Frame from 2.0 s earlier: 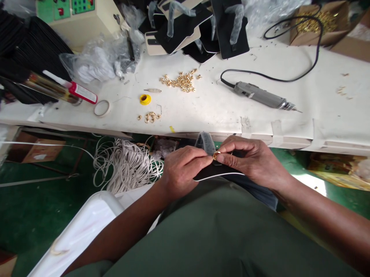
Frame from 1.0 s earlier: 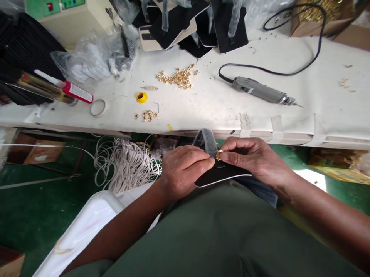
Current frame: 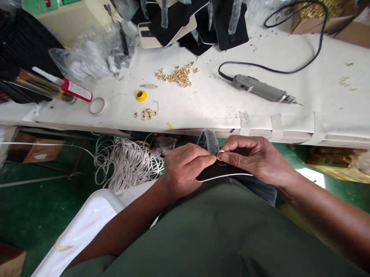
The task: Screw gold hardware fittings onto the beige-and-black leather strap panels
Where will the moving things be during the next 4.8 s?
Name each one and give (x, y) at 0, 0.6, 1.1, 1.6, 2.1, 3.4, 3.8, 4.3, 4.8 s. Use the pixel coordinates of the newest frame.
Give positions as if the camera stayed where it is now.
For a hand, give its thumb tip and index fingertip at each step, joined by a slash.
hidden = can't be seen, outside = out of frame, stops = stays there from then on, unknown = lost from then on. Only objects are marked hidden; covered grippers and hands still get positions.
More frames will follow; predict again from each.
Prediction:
beige-and-black leather panel with handle and gold fittings: (221, 171) (219, 164) (219, 162) (220, 161) (215, 151) (216, 137) (212, 138) (211, 132) (211, 133)
left hand: (221, 172)/(219, 162) (213, 159)/(217, 152) (212, 156)/(218, 152) (211, 158)/(218, 153) (219, 138)/(224, 136) (219, 114)/(218, 92) (222, 113)/(224, 109) (222, 108)/(223, 108) (221, 109)/(223, 108)
right hand: (220, 160)/(221, 160) (218, 155)/(219, 148) (219, 155)/(217, 155) (225, 165)/(213, 155) (229, 139)/(231, 145) (228, 109)/(234, 113) (228, 109)/(232, 113) (246, 100)/(248, 96) (351, 86)/(348, 88)

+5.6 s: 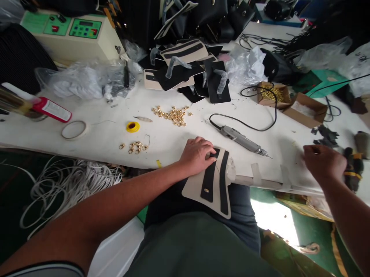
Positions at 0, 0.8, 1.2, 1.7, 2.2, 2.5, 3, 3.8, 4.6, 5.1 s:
beige-and-black leather panel with handle and gold fittings: (210, 180) (211, 183) (210, 182) (210, 179) (207, 162) (206, 162) (209, 178) (211, 185) stops
gray corded electric screwdriver: (242, 140) (242, 140) (242, 140) (242, 140) (242, 140) (242, 140) (243, 139) (256, 129) (246, 131) (243, 132)
left hand: (215, 159)/(215, 155) (215, 160)/(216, 154) (216, 160)/(215, 153) (215, 161)/(215, 153) (204, 159)/(212, 154) (205, 158)/(212, 153) (215, 161)/(214, 154) stops
right hand: (306, 151)/(305, 150) (216, 154)/(215, 157) (215, 154)/(216, 157) (215, 154)/(216, 156) (213, 153)/(211, 154) (213, 152)/(210, 154) (237, 142)/(241, 133) (228, 132)/(233, 141) (218, 136)/(225, 149) (215, 140)/(221, 148)

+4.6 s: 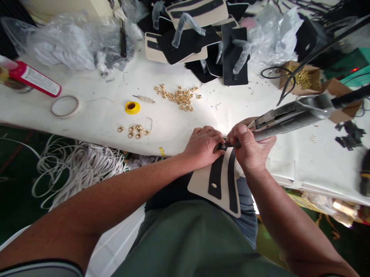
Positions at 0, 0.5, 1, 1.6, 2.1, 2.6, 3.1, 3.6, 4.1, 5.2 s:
beige-and-black leather panel with handle and gold fittings: (216, 177) (216, 177) (216, 177) (215, 172) (214, 168) (208, 180) (209, 199) (209, 197) (216, 199) (235, 172)
gray corded electric screwdriver: (280, 121) (275, 122) (274, 121) (283, 114) (262, 129) (266, 133) stops
left hand: (223, 152)/(223, 144) (222, 152)/(223, 145) (222, 152)/(223, 145) (223, 152)/(223, 145) (222, 152)/(220, 144) (218, 152)/(220, 151) (214, 170)/(217, 159) (216, 170)/(218, 162) (222, 174)/(226, 160) (235, 178)/(228, 166)
right hand: (238, 125)/(241, 140) (232, 130)/(236, 139) (233, 128)/(238, 139) (249, 120)/(239, 133) (256, 133)/(260, 128) (205, 198)/(222, 169) (237, 174)/(239, 162) (229, 176)/(230, 172) (235, 175)/(236, 175) (267, 160)/(262, 151)

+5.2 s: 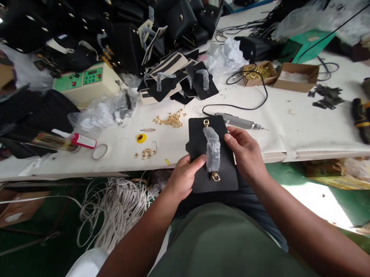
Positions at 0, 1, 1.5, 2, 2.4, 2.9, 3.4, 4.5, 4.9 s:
beige-and-black leather panel with handle and gold fittings: (212, 154) (199, 150) (201, 142) (201, 149) (209, 150) (214, 149) (215, 154) (210, 166) (214, 184)
left hand: (207, 155)/(208, 152) (195, 146)/(196, 150) (200, 156)/(198, 168) (199, 149)/(198, 144) (207, 158)/(207, 155) (209, 159)/(210, 158) (212, 160)/(212, 167) (212, 180)/(208, 153) (209, 160)/(211, 152)
right hand: (227, 137)/(228, 134) (212, 170)/(209, 167) (223, 151)/(222, 143) (224, 156)/(223, 149) (219, 157)/(220, 148) (222, 158)/(223, 155) (223, 159)/(224, 156) (222, 171)/(216, 162) (220, 146)/(216, 152)

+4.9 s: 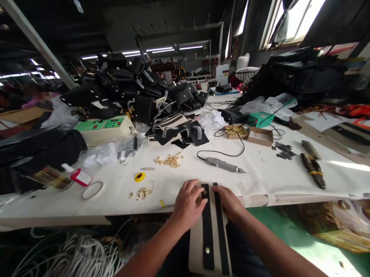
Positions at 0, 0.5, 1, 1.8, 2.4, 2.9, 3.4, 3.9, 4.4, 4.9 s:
beige-and-black leather panel with handle and gold fittings: (209, 229) (209, 215) (218, 227) (217, 223) (218, 226) (213, 220) (216, 224) (218, 228) stops
gray corded electric screwdriver: (223, 165) (223, 165) (223, 165) (228, 158) (221, 168) (215, 176) (211, 176) (211, 178) (222, 173) (219, 174)
left hand: (203, 202)/(205, 193) (201, 200)/(206, 193) (215, 200)/(214, 193) (216, 200)/(214, 193) (216, 201)/(214, 193) (210, 198)/(211, 190) unknown
right hand: (212, 188)/(209, 193) (211, 190)/(212, 196) (221, 193)/(226, 191) (227, 159)/(220, 160) unknown

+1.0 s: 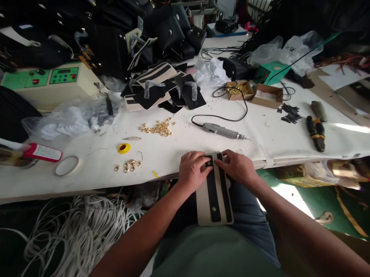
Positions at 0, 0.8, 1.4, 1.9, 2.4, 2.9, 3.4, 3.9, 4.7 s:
gray corded electric screwdriver: (223, 132) (237, 121) (227, 135) (218, 146) (211, 146) (212, 147) (227, 141) (225, 143) (224, 145)
right hand: (218, 160)/(222, 157) (234, 123)/(222, 125) unknown

